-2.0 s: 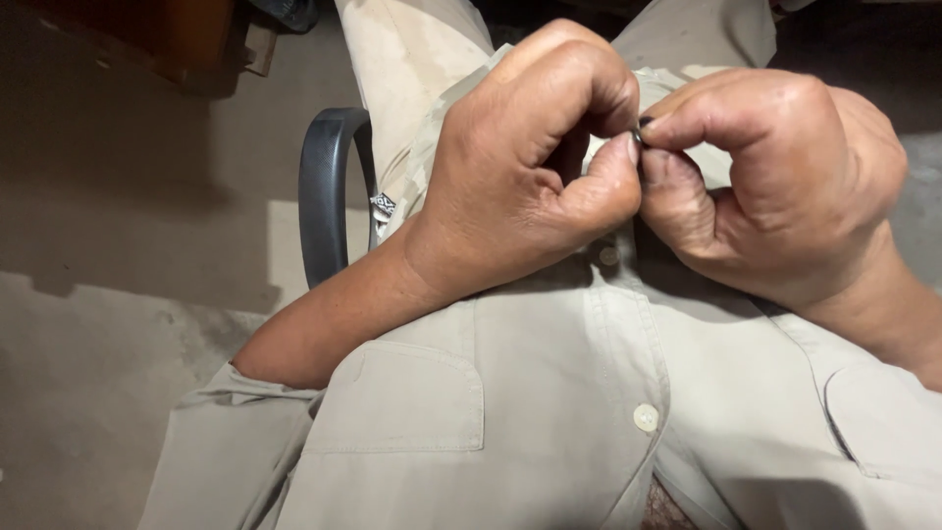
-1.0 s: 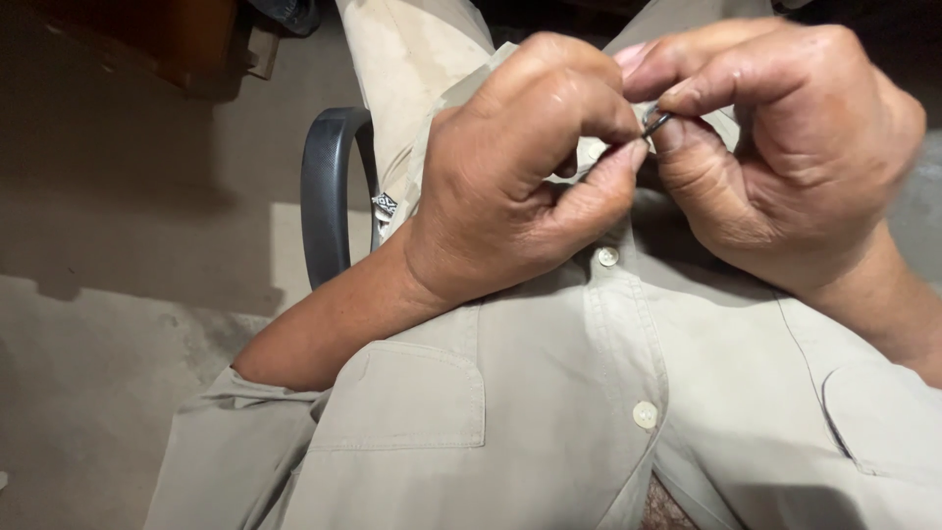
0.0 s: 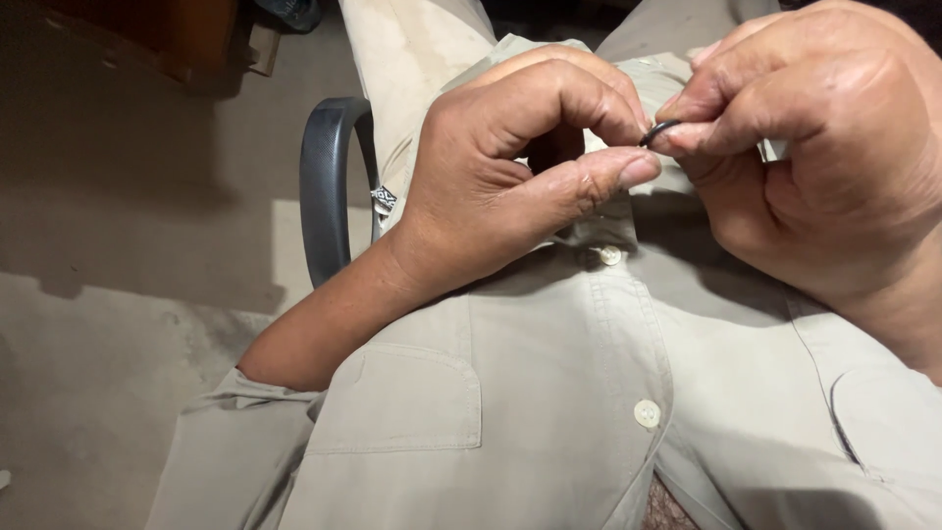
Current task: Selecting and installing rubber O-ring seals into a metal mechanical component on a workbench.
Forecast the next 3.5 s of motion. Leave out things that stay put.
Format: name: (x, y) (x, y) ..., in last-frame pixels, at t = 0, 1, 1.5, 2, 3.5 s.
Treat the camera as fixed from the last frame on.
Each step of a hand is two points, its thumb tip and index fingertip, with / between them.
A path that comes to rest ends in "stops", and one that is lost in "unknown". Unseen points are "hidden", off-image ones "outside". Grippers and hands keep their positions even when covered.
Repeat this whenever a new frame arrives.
small black rubber O-ring: (659, 134) (646, 127) (658, 125) (660, 115) outside
left hand: (655, 162)/(624, 150) (622, 124)/(614, 128) (638, 135)/(633, 125) (638, 136)/(625, 137) outside
right hand: (651, 118)/(672, 165) (644, 155)/(687, 77) (649, 118)/(675, 106) (665, 88)/(699, 96) outside

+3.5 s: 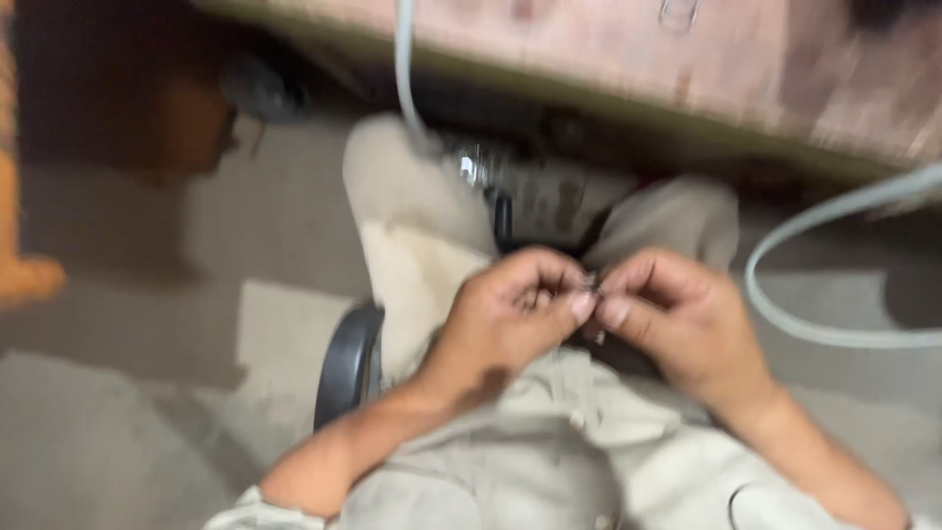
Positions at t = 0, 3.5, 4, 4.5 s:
left hand: (589, 303)/(583, 299) outside outside outside

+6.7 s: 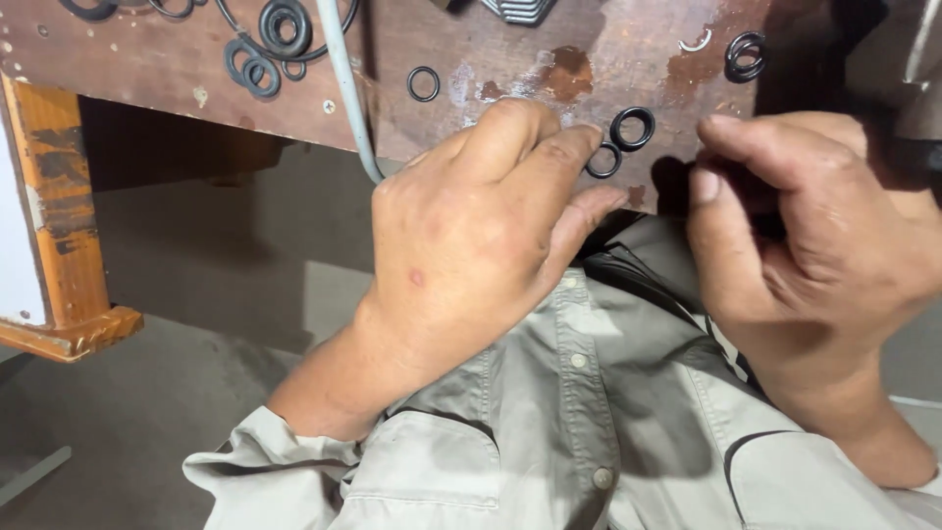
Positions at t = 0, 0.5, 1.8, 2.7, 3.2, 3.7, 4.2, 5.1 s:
small black rubber O-ring: (633, 128) (638, 106) (600, 148) (591, 148) (614, 182) (714, 264) outside hidden
small black rubber O-ring: (602, 159) hidden hidden (555, 105) stops
left hand: (620, 186)/(586, 136) (637, 131)/(630, 69) (596, 169)/(586, 108) (586, 159)/(582, 113) (584, 190)/(605, 155) (701, 270)/(703, 246) (859, 215)/(854, 184) (837, 184)/(845, 184)
right hand: (712, 152)/(721, 121) (706, 164)/(715, 131) (714, 175)/(725, 136) (705, 178)/(713, 146) (608, 174)/(620, 182) (717, 287)/(738, 270) outside outside

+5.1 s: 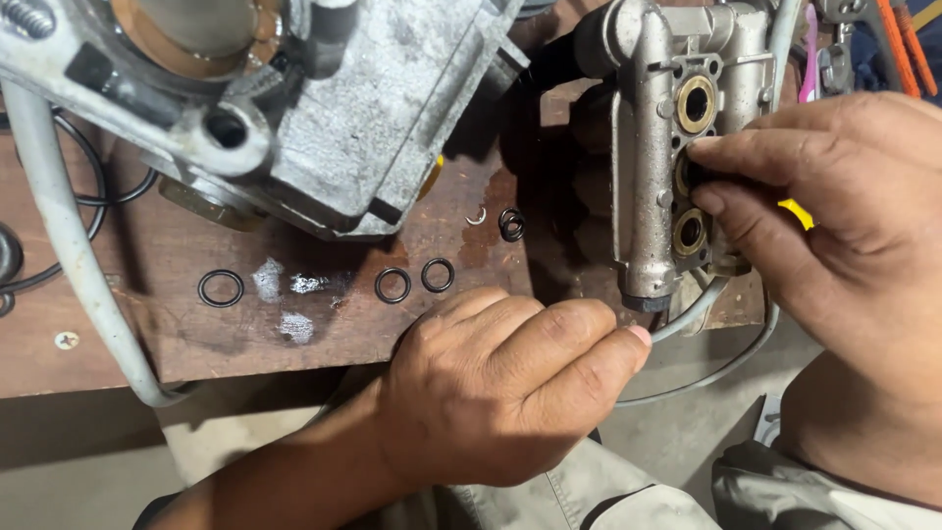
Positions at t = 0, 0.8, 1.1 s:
left hand: (633, 344)/(631, 335) (630, 326)/(627, 332) (629, 323)/(633, 325)
right hand: (692, 188)/(705, 146) (682, 172)/(703, 150) (696, 160)/(700, 148)

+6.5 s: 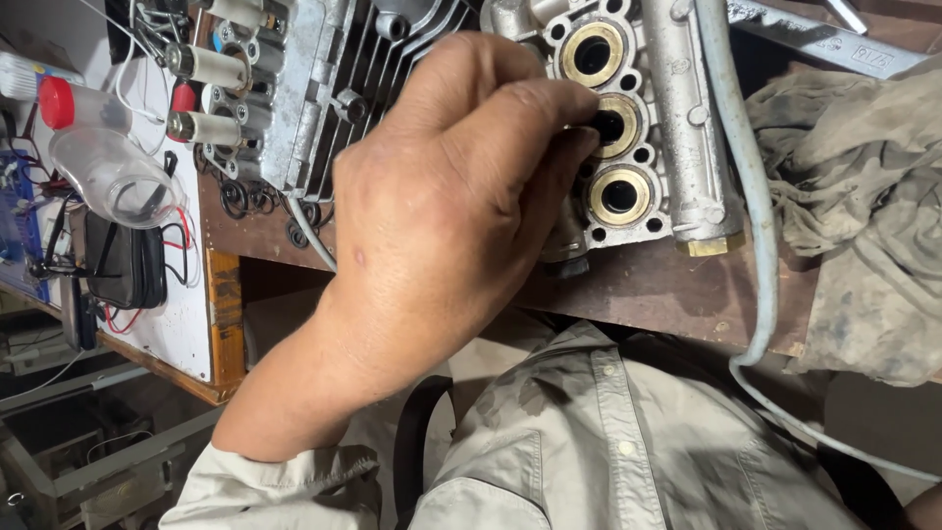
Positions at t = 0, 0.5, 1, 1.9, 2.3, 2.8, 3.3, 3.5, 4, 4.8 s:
left hand: (583, 129)/(577, 96) (607, 154)/(597, 136) (621, 293)/(531, 203) (653, 248)/(538, 192) (635, 250)/(535, 192) (612, 258)/(528, 192) (634, 257)/(535, 188) (608, 231)/(544, 190) (639, 254)/(544, 190) (508, 249)/(525, 207)

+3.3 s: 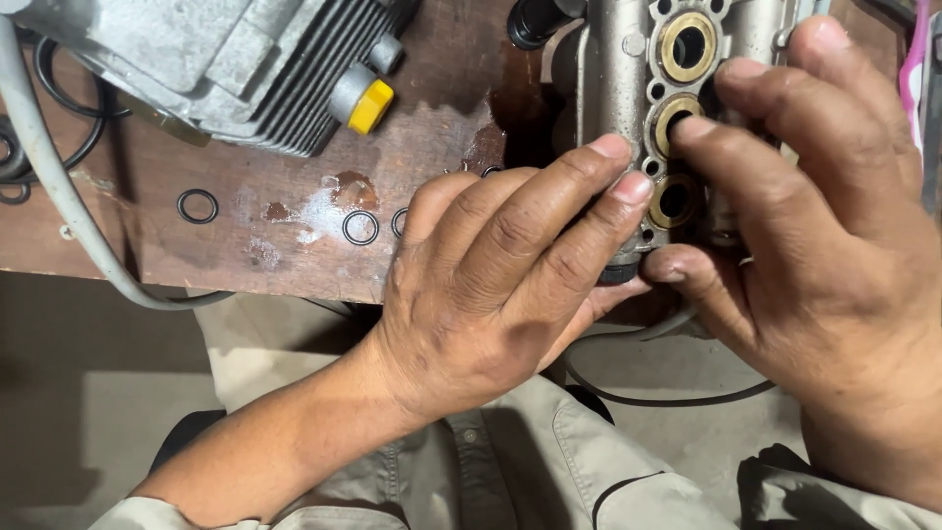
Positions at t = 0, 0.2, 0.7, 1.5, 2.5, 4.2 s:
left hand: (663, 260)/(635, 180) (606, 231)/(635, 183) (656, 256)/(636, 183) (612, 252)/(638, 202) (612, 239)/(622, 211) (379, 320)/(388, 302)
right hand: (666, 275)/(698, 124) (677, 286)/(680, 125) (764, 280)/(789, 118) (810, 261)/(842, 125) (709, 290)/(743, 144) (619, 451)/(611, 388)

